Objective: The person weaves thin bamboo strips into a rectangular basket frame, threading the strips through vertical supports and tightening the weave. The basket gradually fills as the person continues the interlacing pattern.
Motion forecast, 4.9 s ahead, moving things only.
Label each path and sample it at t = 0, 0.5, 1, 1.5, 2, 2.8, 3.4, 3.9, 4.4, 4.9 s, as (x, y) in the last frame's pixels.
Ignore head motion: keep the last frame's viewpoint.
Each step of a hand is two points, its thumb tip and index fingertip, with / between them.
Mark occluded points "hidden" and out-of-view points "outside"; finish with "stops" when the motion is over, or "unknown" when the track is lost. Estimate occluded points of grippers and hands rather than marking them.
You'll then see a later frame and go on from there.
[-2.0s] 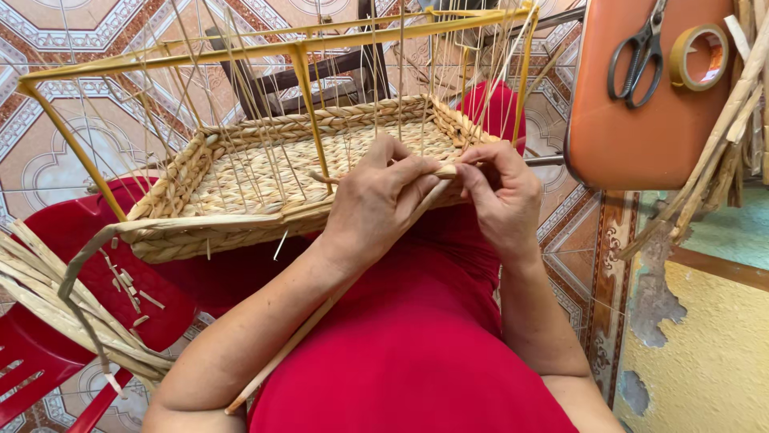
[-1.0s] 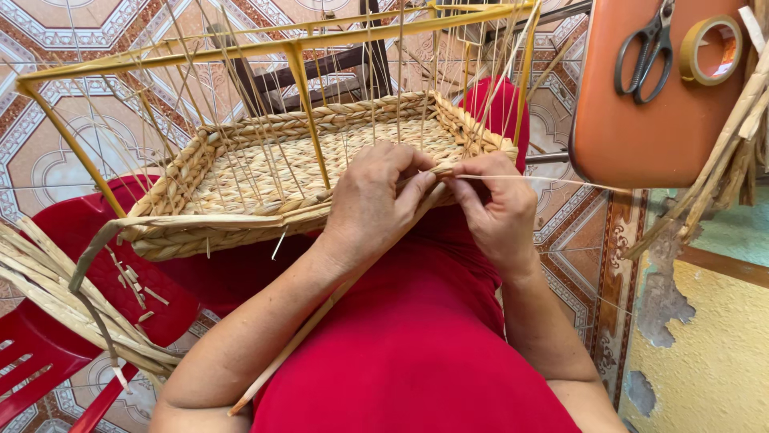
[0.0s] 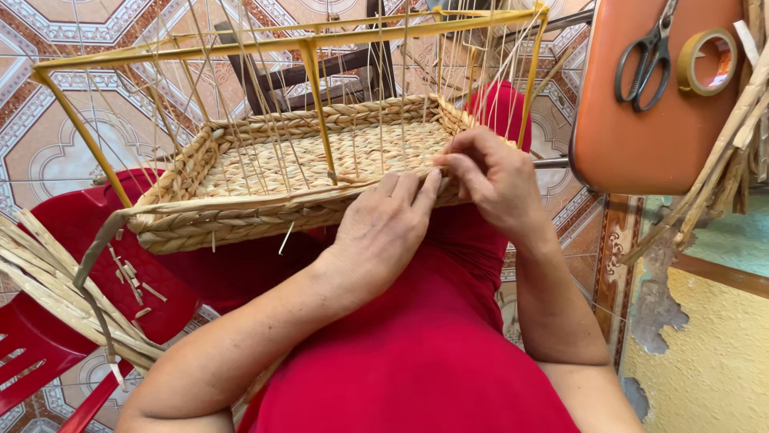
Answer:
long dried strand with grey-green tip: (192, 206) (185, 214) (194, 229) (190, 258) (189, 240) (391, 33) (168, 87) (144, 138) (166, 182) (175, 208)
short tan dried strand: (340, 215) (371, 93) (477, 68) (378, 183) (274, 196) (271, 217) (238, 238) (249, 237) (305, 78) (291, 124)
left hand: (415, 214)/(436, 165) (349, 114)/(383, 137) (425, 144)/(417, 150) (362, 184)/(358, 180) (381, 201)/(399, 169) (405, 140)/(405, 150) (345, 187)/(326, 184) (370, 198)/(362, 189) (382, 180)/(364, 178) (390, 204)/(396, 190)
right hand: (449, 159)/(448, 154) (426, 168)/(427, 158) (444, 157)/(440, 149) (430, 165)/(427, 159) (447, 150)/(440, 142) (427, 158)/(419, 150) (409, 161)/(419, 154) (429, 148)/(428, 148) (392, 168)/(389, 157) (393, 163)/(385, 159)

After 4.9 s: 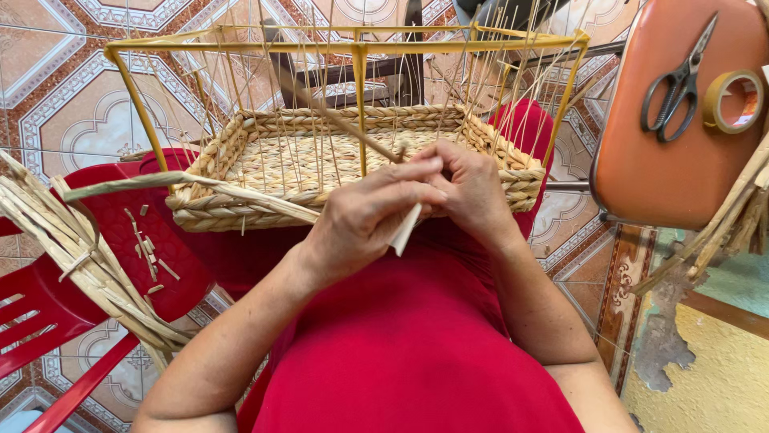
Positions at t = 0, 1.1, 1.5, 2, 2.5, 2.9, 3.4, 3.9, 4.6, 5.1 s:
long dried strand with grey-green tip: (216, 186) (162, 224) (268, 56) (272, 56) (144, 52) (245, 186) (193, 201) (185, 205) (205, 238) (205, 269)
short tan dried strand: (330, 117) (369, 186) (318, 204) (255, 228) (252, 249) (316, 224) (286, 221) (250, 151) (391, 89) (293, 191)
left hand: (426, 204)/(435, 189) (353, 211)/(340, 198) (383, 175)/(374, 170) (376, 174)/(398, 162) (363, 217)/(352, 208) (258, 177)/(232, 172) (370, 189)/(370, 183) (356, 173)/(349, 167) (371, 136)/(376, 93) (294, 174)/(306, 165)
right hand: (425, 165)/(418, 161) (395, 206)/(394, 174) (404, 175)/(404, 162) (403, 163)/(394, 156) (399, 169)/(404, 165) (401, 164)/(407, 160) (398, 168)/(406, 161) (371, 188)/(372, 168) (382, 162)/(383, 158) (462, 151)/(458, 128)

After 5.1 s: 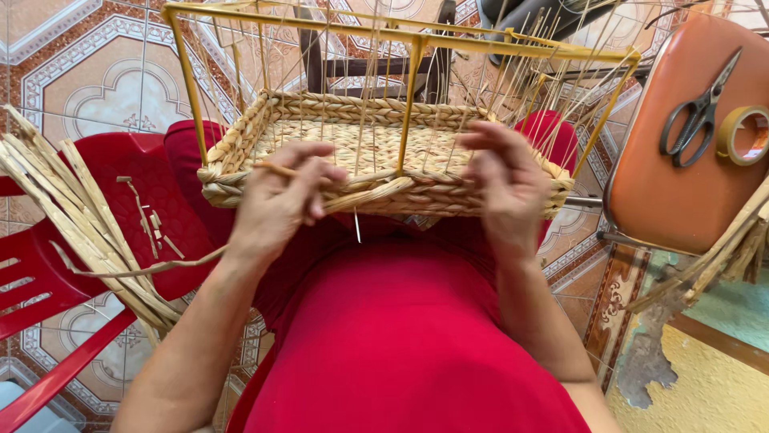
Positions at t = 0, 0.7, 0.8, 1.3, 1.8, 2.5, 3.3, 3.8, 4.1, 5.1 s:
rectangular woven basket with yellow frame: (384, 135) (374, 153) (385, 155) (393, 151) (366, 151) (386, 147) stops
long dried strand with grey-green tip: (222, 250) (233, 256) (233, 256) (233, 256) (233, 256) (226, 264) (247, 264) (246, 268) (246, 264) (221, 78)
short tan dried strand: (312, 180) (324, 201) (324, 201) (324, 201) (324, 201) hidden hidden hidden hidden hidden
long pale dried strand: hidden hidden (31, 203) (76, 175) (105, 185) (204, 216) (220, 221) (225, 221) (218, 224) (183, 248)
left hand: (317, 164)/(328, 156) (219, 197)/(217, 169) (162, 183)/(165, 163) (104, 204)/(91, 207) unknown
right hand: (484, 154)/(483, 131) (580, 138)/(581, 120) (579, 143)/(578, 123) (581, 147)/(577, 132) (530, 176)/(543, 148) (403, 208)/(402, 189) (416, 180)/(420, 170) (422, 178)/(423, 169) (425, 176)/(421, 167) (395, 175)/(395, 165)

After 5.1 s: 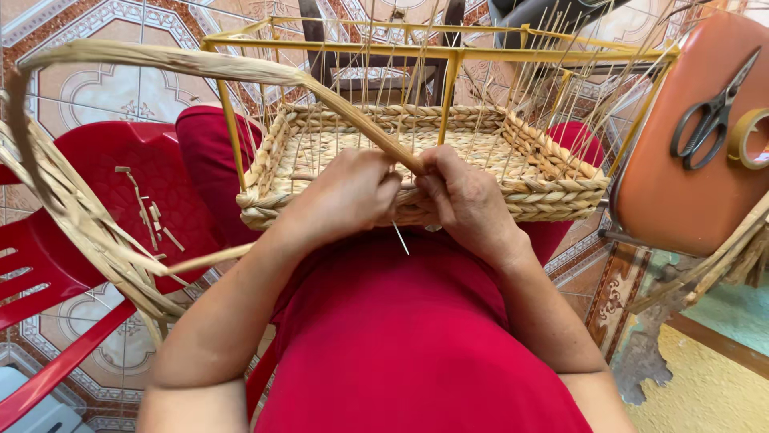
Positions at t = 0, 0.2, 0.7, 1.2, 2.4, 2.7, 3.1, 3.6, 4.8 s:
long dried strand with grey-green tip: (240, 69) (263, 100) (200, 244) (196, 203) (196, 257) (209, 248) (188, 224) (218, 133) (151, 281)
long pale dried strand: (216, 256) (215, 254) (157, 314) (191, 235) (157, 179) (189, 230) (170, 222) (163, 204) (307, 240)
left hand: (402, 174)/(411, 169) (418, 139)/(414, 151) (354, 195)/(337, 185) (364, 193)/(367, 181) (372, 199)/(373, 153) (343, 200)/(341, 177) (333, 203)/(338, 185) (368, 171)/(363, 177) (313, 213)/(294, 198)
right hand: (423, 177)/(424, 166) (432, 172)/(426, 162) (415, 173)/(417, 167) (402, 196)/(401, 168) (393, 182)/(388, 174) (392, 173)/(399, 167) (380, 200)/(381, 172) (385, 175)/(383, 167) (372, 173)/(379, 166)

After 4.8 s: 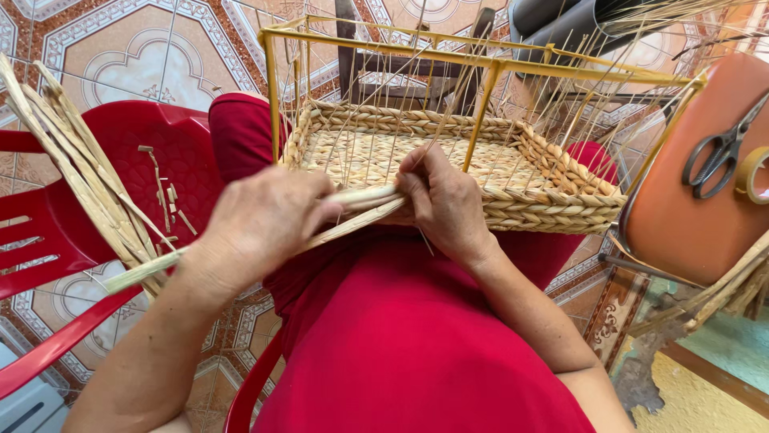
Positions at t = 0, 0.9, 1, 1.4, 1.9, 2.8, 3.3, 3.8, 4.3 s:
long dried strand with grey-green tip: (162, 263) (208, 230) (225, 229) (285, 224) (349, 219) (234, 82) (338, 41) (153, 296) (193, 208)
long pale dried strand: (330, 235) (297, 84) (304, 73) (214, 111) (191, 207) (177, 204) (179, 254) (320, 223) (179, 184)
left hand: (340, 208)/(322, 192) (373, 176)/(375, 171) (374, 176)/(385, 170) (382, 194)/(383, 177) (338, 202)/(326, 182) (353, 172)/(353, 167) (362, 160)/(362, 169) (327, 196)/(307, 186) (348, 188)/(346, 185)
right hand: (400, 174)/(408, 168) (387, 176)/(389, 165) (394, 177)/(393, 163) (388, 172)/(385, 164) (385, 172)/(390, 167) (374, 175)/(381, 170) (389, 165)/(387, 158) (378, 166)/(382, 160) (388, 162)/(390, 155)

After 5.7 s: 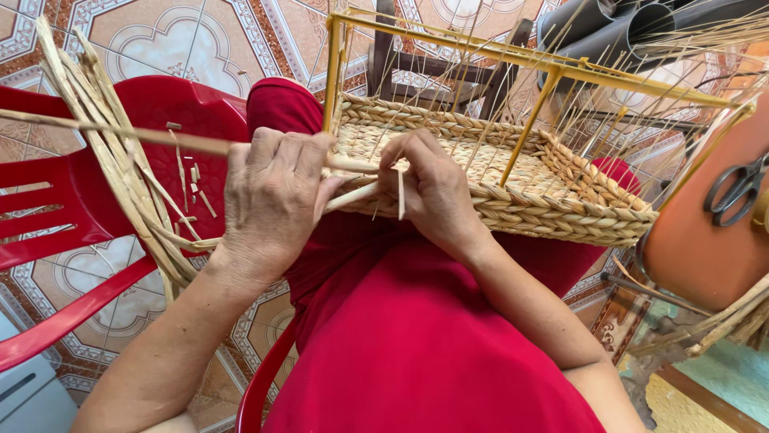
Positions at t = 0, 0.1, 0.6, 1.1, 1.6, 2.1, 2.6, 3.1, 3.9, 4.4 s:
long dried strand with grey-green tip: (198, 244) (193, 247) (190, 194) (182, 90) (271, 16) (177, 146) (196, 191) (256, 168) (128, 287) (279, 226)
long pale dried strand: (180, 141) (169, 213) (130, 188) (147, 111) (129, 142) (133, 262) (120, 307) (241, 147) (269, 107) (111, 204)
left hand: (340, 183)/(329, 142) (336, 188)/(322, 171) (336, 192)/(351, 173) (367, 165)/(348, 157) (370, 148)/(370, 152) (331, 178)/(311, 126) (321, 206)/(332, 167) (214, 172)/(197, 142) (343, 172)/(347, 163) (299, 191)/(282, 177)
right hand: (390, 173)/(391, 163) (383, 169)/(390, 161) (398, 158)/(398, 151) (379, 169)/(384, 161) (389, 168)/(389, 157) (363, 173)/(361, 164) (367, 163)/(375, 148) (343, 180)/(347, 170) (351, 159)/(354, 151) (346, 165)/(352, 158)

